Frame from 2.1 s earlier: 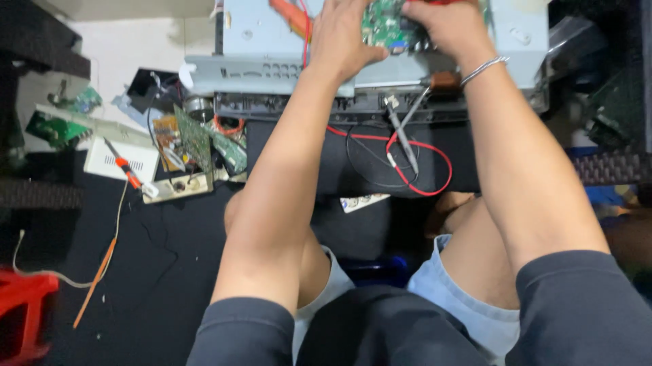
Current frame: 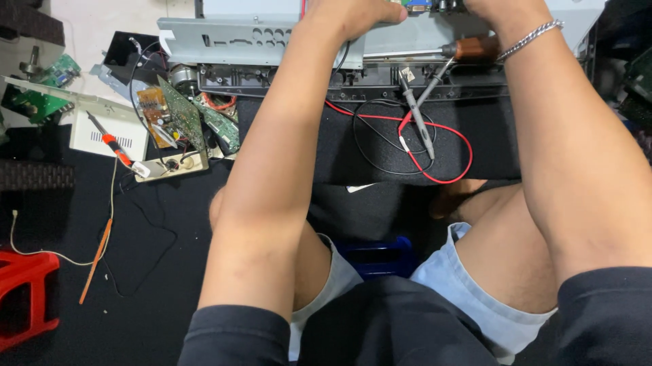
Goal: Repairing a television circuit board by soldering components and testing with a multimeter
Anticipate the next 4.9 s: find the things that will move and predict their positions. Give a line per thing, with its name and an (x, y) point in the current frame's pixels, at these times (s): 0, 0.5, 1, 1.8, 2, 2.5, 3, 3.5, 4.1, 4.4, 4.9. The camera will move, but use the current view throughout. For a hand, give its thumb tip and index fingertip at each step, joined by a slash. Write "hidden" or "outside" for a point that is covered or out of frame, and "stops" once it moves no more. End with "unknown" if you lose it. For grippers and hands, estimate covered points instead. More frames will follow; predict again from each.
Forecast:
left hand: (401, 16)/(378, 3) (398, 22)/outside (392, 24)/outside (394, 21)/outside stops

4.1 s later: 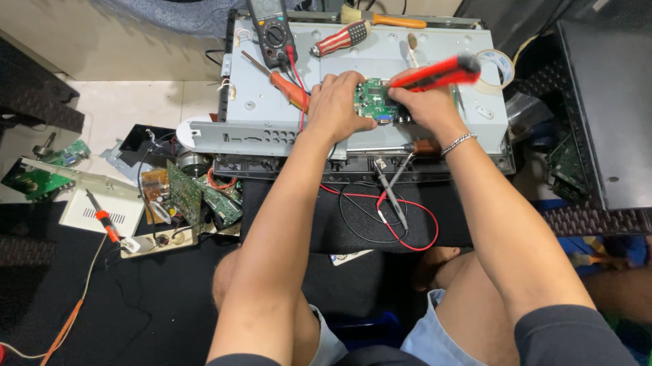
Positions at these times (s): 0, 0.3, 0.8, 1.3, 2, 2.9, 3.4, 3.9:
right hand: (379, 91)/(391, 84) (385, 93)/(388, 81) (386, 88)/(388, 76) (385, 91)/(386, 80) (393, 98)/(391, 85) (389, 95)/(387, 87) (386, 95)/(388, 86) (399, 69)/(401, 57)

